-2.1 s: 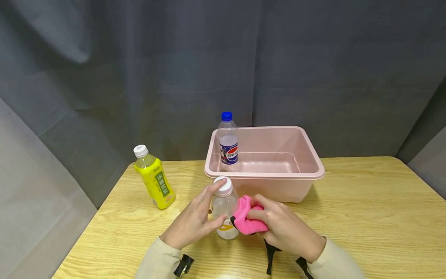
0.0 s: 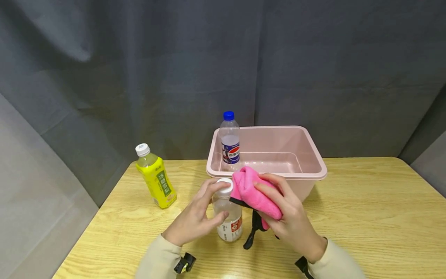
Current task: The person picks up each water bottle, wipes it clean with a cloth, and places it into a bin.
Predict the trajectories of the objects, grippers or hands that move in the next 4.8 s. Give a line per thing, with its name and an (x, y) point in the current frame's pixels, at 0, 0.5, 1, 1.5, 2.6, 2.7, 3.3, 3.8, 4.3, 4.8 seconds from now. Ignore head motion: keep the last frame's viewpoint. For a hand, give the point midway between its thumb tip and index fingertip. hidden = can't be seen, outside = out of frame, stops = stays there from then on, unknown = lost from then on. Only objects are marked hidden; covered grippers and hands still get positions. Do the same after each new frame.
pink cloth with black trim: (255, 195) (252, 204) (251, 236) (250, 234) (250, 204) (251, 205) (252, 233) (249, 229) (258, 202) (253, 204)
right hand: (258, 192) (257, 208) (261, 235) (261, 235) (255, 206) (255, 207) (262, 232) (257, 227) (261, 199) (258, 205)

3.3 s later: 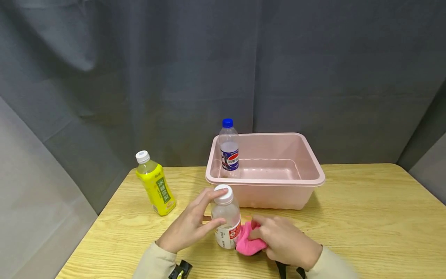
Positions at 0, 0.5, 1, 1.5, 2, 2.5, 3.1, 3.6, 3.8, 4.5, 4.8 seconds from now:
pink cloth with black trim: (251, 239) (248, 236) (257, 207) (252, 209) (251, 223) (249, 240) (253, 214) (254, 208) (250, 210) (250, 231) (249, 241)
right hand: (262, 239) (256, 233) (260, 205) (257, 211) (259, 226) (259, 241) (258, 212) (258, 208) (256, 213) (261, 234) (259, 242)

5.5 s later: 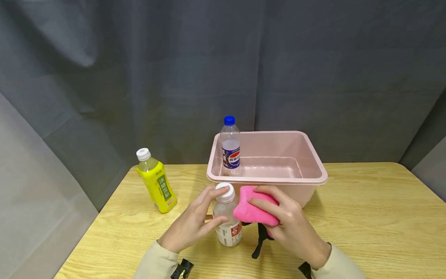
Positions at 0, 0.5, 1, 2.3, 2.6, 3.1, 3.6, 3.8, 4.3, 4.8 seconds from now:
pink cloth with black trim: (256, 207) (256, 205) (252, 223) (255, 208) (256, 208) (257, 208) (261, 203) (262, 203) (265, 198) (253, 207)
right hand: (261, 205) (260, 207) (259, 225) (262, 206) (261, 206) (262, 205) (266, 203) (266, 203) (268, 196) (260, 209)

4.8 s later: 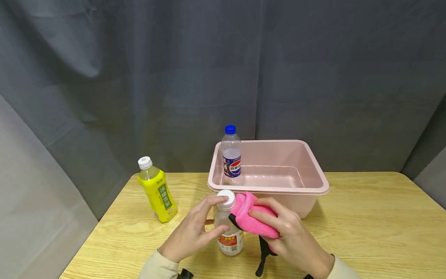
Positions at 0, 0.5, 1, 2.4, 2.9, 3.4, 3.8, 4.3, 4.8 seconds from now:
pink cloth with black trim: (254, 216) (255, 230) (253, 246) (261, 212) (258, 222) (251, 248) (252, 245) (253, 233) (261, 212)
right hand: (262, 218) (261, 232) (261, 247) (262, 210) (262, 225) (263, 250) (261, 247) (256, 231) (262, 210)

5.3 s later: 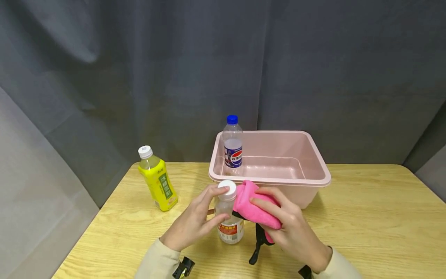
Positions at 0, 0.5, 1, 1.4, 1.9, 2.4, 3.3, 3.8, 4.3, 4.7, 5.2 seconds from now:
pink cloth with black trim: (257, 205) (256, 210) (253, 233) (251, 238) (255, 223) (260, 204) (255, 215) (252, 237) (254, 222) (263, 202) (257, 207)
right hand: (259, 207) (259, 215) (262, 235) (261, 239) (260, 223) (266, 205) (262, 219) (261, 240) (258, 219) (260, 200) (262, 209)

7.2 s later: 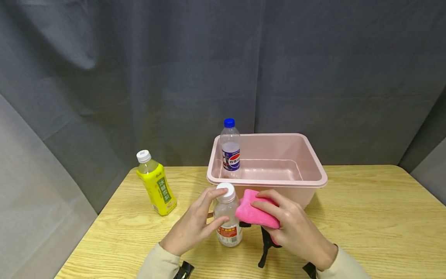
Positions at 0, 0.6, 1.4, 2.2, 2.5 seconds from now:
clear bottle with white cap and white label: (228, 215) (228, 216) (216, 220) (208, 215) (202, 203)
pink cloth with black trim: (258, 211) (258, 211) (258, 223) stops
left hand: (234, 202) (234, 202) (215, 205) (201, 211) (193, 206)
right hand: (264, 209) (264, 209) (263, 222) stops

